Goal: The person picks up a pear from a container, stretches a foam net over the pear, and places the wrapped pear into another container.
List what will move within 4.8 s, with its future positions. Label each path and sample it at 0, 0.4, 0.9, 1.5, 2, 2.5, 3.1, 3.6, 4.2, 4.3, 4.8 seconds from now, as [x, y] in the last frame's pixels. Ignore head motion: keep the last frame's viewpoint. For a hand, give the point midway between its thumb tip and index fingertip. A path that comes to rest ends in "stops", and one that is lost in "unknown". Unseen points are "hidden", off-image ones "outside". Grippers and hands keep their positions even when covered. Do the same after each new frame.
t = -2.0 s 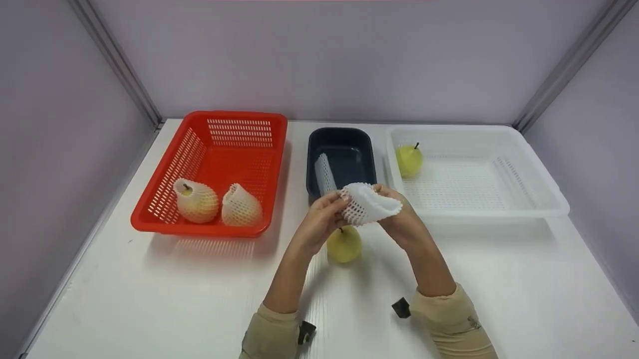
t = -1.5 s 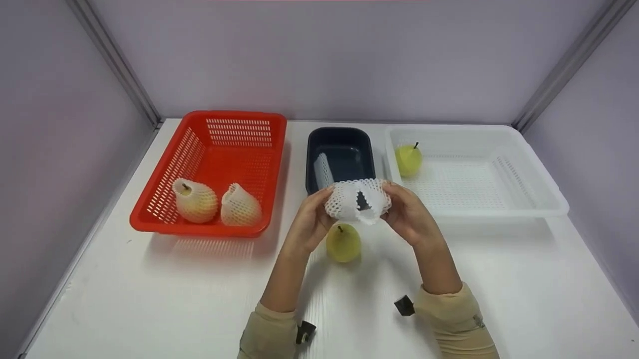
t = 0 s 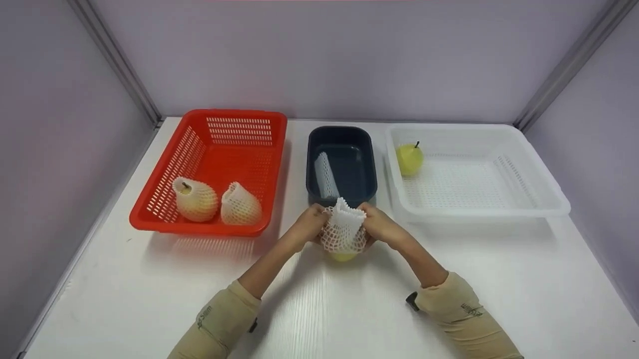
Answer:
left hand: [328, 215] [326, 214] [325, 217] [325, 226] [326, 229] unknown
right hand: [352, 219] [352, 217] [354, 216] [357, 225] [358, 231] [360, 230] [353, 233] [352, 238] [353, 243] [353, 242] [349, 235]

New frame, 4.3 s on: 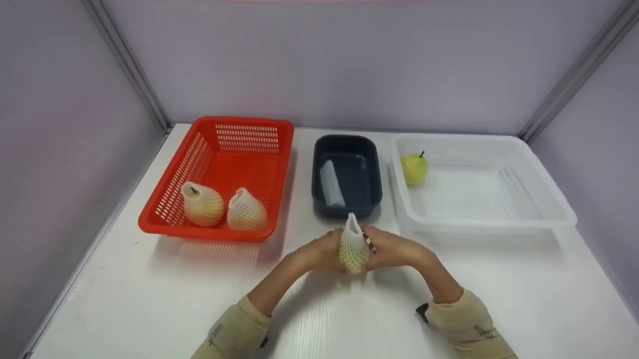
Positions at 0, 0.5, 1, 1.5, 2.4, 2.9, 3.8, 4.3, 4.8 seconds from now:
white foam net sleeve: [353, 245] [351, 246] [352, 248] [353, 249] [353, 249] [352, 246] [366, 183] [373, 186] [372, 190]
yellow-green pear: [353, 254] [351, 255] [352, 256] [353, 256] [353, 256] [352, 253] [365, 191] [372, 192] [373, 197]
left hand: [347, 254] [346, 249] [345, 253] [344, 254] [343, 255] [343, 249] [354, 193] [355, 191] [358, 199]
right hand: [358, 250] [353, 243] [357, 248] [357, 251] [357, 252] [356, 248] [379, 191] [390, 186] [388, 188]

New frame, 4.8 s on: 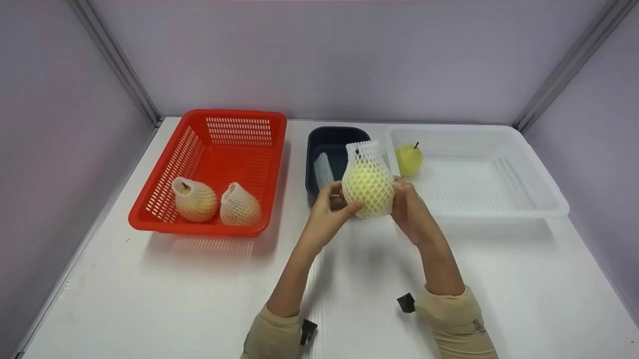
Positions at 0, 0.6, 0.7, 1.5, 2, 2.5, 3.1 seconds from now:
white foam net sleeve: [366, 182] [363, 186] [362, 186] [360, 191] [359, 191] [355, 189] [358, 186]

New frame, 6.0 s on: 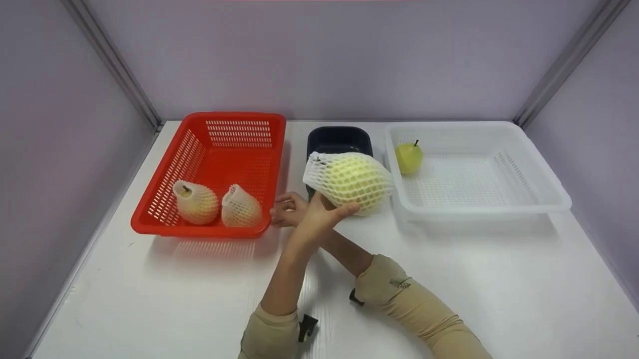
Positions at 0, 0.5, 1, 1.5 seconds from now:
white foam net sleeve: [349, 182] [348, 181] [297, 145] [234, 126]
yellow-green pear: [356, 182] [355, 182] [303, 146] [241, 126]
left hand: [353, 191] [347, 186] [298, 147] [239, 125]

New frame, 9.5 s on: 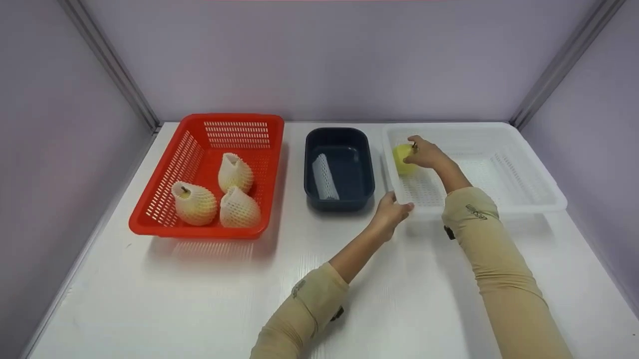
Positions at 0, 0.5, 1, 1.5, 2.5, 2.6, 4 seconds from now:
yellow-green pear: [406, 160] [408, 166] [408, 167] [409, 170] [421, 166] [422, 166] [370, 204]
left hand: [409, 199] [409, 199] [409, 199] [409, 199] [408, 199] [408, 199] [367, 207]
right hand: [405, 149] [409, 156] [401, 161] [402, 164] [417, 157] [419, 157] [361, 200]

